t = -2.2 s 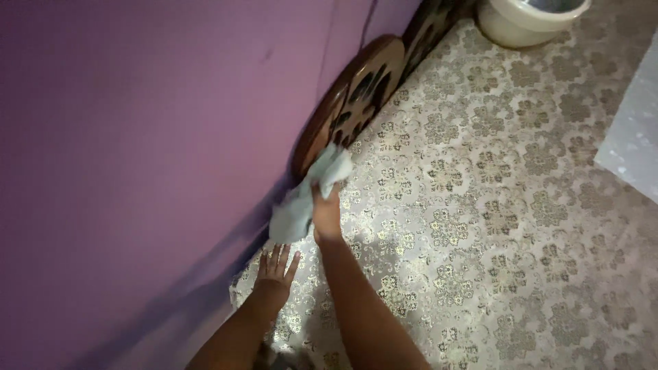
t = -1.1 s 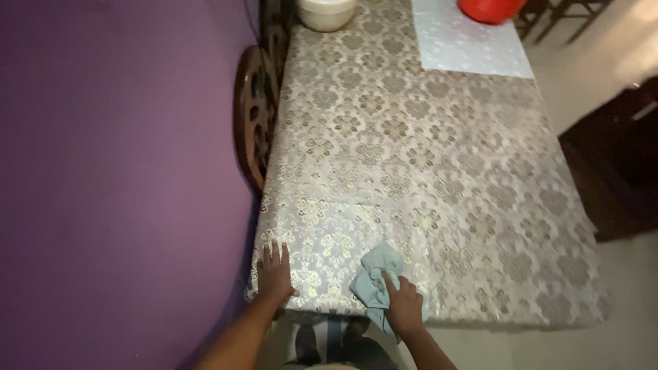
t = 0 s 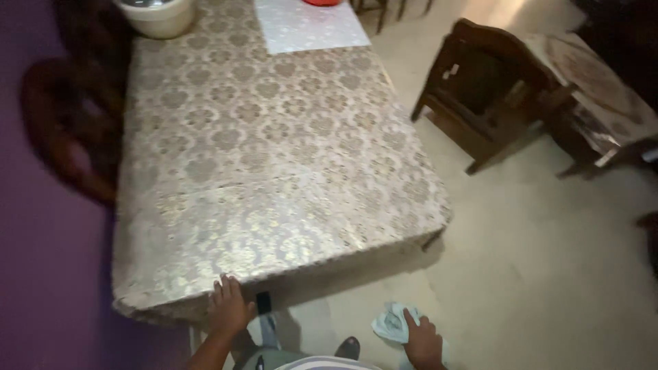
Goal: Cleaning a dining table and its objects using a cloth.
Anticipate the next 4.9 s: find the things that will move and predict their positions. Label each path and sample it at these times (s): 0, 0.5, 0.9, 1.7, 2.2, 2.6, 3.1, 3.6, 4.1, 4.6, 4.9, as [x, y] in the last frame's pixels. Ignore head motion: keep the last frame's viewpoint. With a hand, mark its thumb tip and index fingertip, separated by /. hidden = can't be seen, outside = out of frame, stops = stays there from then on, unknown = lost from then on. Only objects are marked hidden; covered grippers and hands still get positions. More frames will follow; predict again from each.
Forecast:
pale green cleaning cloth: [395, 324] [423, 348] [443, 304] [510, 251] [531, 200] [511, 144] [478, 111] [464, 44] [412, 23] outside [344, 5]
left hand: [253, 303]/[229, 277] [325, 289]/[320, 257] [362, 282]/[356, 250] [428, 249]/[428, 221] [446, 218]/[434, 196] [445, 181]/[430, 162] [443, 165]/[428, 154] [440, 124]/[425, 127] [404, 110]/[385, 109] [373, 80]/[353, 88] [364, 75]/[347, 74]
right hand: [408, 338]/[406, 309] outside/[435, 360] [448, 320]/[458, 292] [518, 264]/[532, 242] [539, 209]/[547, 187] [522, 154]/[526, 129] [489, 116]/[483, 96] [470, 48]/[468, 33] [417, 20]/[410, 13] outside [353, 12]/outside

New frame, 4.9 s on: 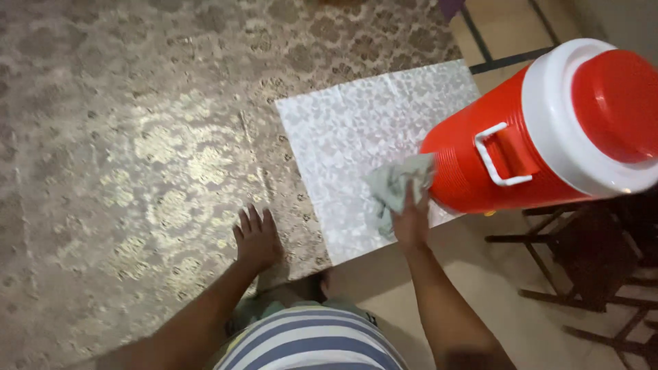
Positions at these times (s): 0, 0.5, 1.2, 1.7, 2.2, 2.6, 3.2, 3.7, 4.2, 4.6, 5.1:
pale green cleaning cloth: [399, 187] [323, 209] [349, 113] [316, 111] [368, 130] [357, 210] outside [576, 154] [543, 101] [514, 107] [582, 88]
left hand: [280, 243]/[264, 210] [311, 246]/[257, 213] [309, 241]/[250, 216] [312, 239]/[251, 214] [308, 239]/[249, 211] [307, 234]/[250, 206] [301, 231]/[257, 201] [453, 194]/[478, 171] [449, 196]/[476, 173] [448, 200]/[467, 180] [444, 203]/[477, 179]
right hand: [397, 208]/[419, 179] [327, 245]/[321, 210] [341, 136]/[347, 112] [321, 121]/[318, 111] [362, 154]/[366, 131] [368, 237]/[352, 205] [602, 204]/outside [545, 195]/[580, 175] [532, 123]/[536, 120] [521, 78]/[545, 75] [627, 71]/[624, 86]

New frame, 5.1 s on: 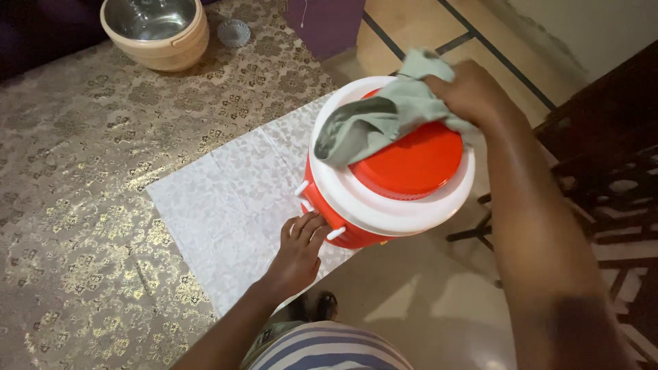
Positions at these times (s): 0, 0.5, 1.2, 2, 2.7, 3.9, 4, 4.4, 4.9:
pale green cleaning cloth: [399, 108] [440, 166] [547, 234] [398, 130] [418, 217] [440, 112] [432, 104] [426, 145] [404, 151]
left hand: [311, 257]/[330, 225] [314, 254]/[328, 221] [313, 252]/[327, 217] [316, 251]/[330, 218] [313, 246]/[325, 220] [367, 215]/[319, 199] [369, 218]/[318, 200] [387, 240]/[320, 223] [348, 351]/[314, 344]
right hand: [424, 85]/[436, 95] [467, 167]/[474, 177] [496, 183]/[493, 176] [402, 106]/[402, 76] [415, 224]/[423, 201] [444, 136]/[444, 109] [439, 121]/[436, 97] [404, 115]/[384, 129] [412, 157]/[401, 161]

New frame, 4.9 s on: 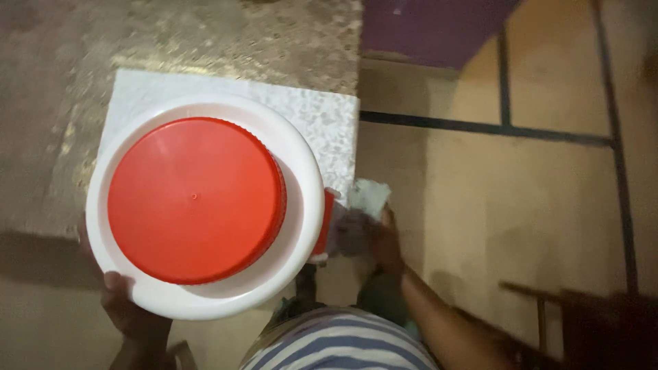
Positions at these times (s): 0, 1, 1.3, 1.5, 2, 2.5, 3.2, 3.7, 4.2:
pale green cleaning cloth: [366, 203] [300, 129] [294, 149] [293, 123] [220, 26] [265, 124] [291, 45] [296, 22] outside
left hand: [135, 311]/[127, 281] [332, 230]/[313, 211] [323, 196]/[306, 185] [309, 191]/[297, 182] [311, 177]/[289, 166] [324, 180]/[298, 166] [319, 163]/[293, 157] [290, 61]/[266, 53] [292, 26]/[287, 19]
right hand: [365, 214]/[358, 210] [313, 142]/[310, 127] [303, 185]/[292, 171] [299, 134]/[293, 124] [226, 47]/[219, 38] [280, 139]/[269, 138] [306, 63]/[289, 52] [315, 36]/[298, 28] [326, 1]/outside

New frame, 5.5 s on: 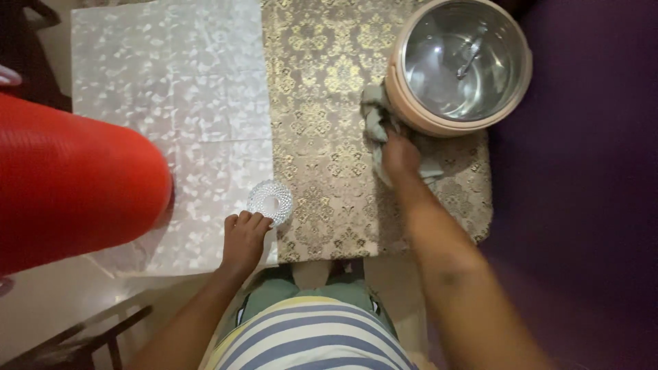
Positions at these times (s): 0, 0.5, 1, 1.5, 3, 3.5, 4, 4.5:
pale green cleaning cloth: [382, 123] [435, 192] [350, 109] [369, 125] [404, 157] [392, 148] [396, 138] [395, 128]
small cut-glass dish: [269, 202] [269, 180] [231, 27] outside outside stops
beige insulated pot with glass lid: [459, 67] [459, 67] [459, 67] [459, 67] [469, 55] [434, 48] outside outside
left hand: [267, 230]/[269, 224] [271, 207]/[274, 200] [245, 79]/[248, 78] [255, 14]/[257, 14] [430, 84]/[454, 62] [399, 14]/[401, 25] outside outside
right hand: [390, 143]/[386, 128] [411, 203]/[431, 186] [331, 155]/[345, 105] [363, 159]/[368, 133] [354, 148]/[373, 115] [369, 169]/[389, 143] [367, 168]/[397, 127] [367, 161]/[403, 122]

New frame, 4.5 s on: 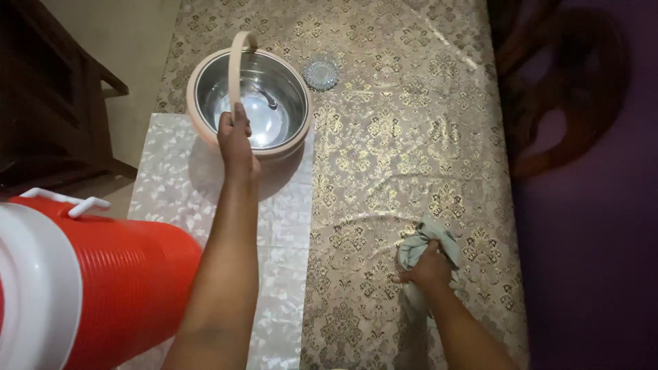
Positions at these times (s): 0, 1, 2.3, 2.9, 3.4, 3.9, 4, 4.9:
pale green cleaning cloth: [428, 251] [379, 235] [475, 145] [321, 276] [412, 235] [439, 277] [415, 280] [291, 300]
beige insulated pot with glass lid: [250, 105] [283, 103] [243, 56] stops
left hand: [236, 105]/[241, 122] [314, 149]/[321, 136] [311, 225]/[302, 195] [292, 229]/[289, 217] [287, 256]/[279, 228] [284, 277]/[279, 243] [280, 278]/[277, 246] [220, 293]/[219, 268]
right hand: [397, 280]/[435, 245] [349, 263]/[359, 231] [455, 152]/[470, 140] [288, 297]/[284, 271] [386, 243]/[397, 221] [408, 281]/[428, 265] [386, 286]/[404, 267] [277, 337]/[271, 297]

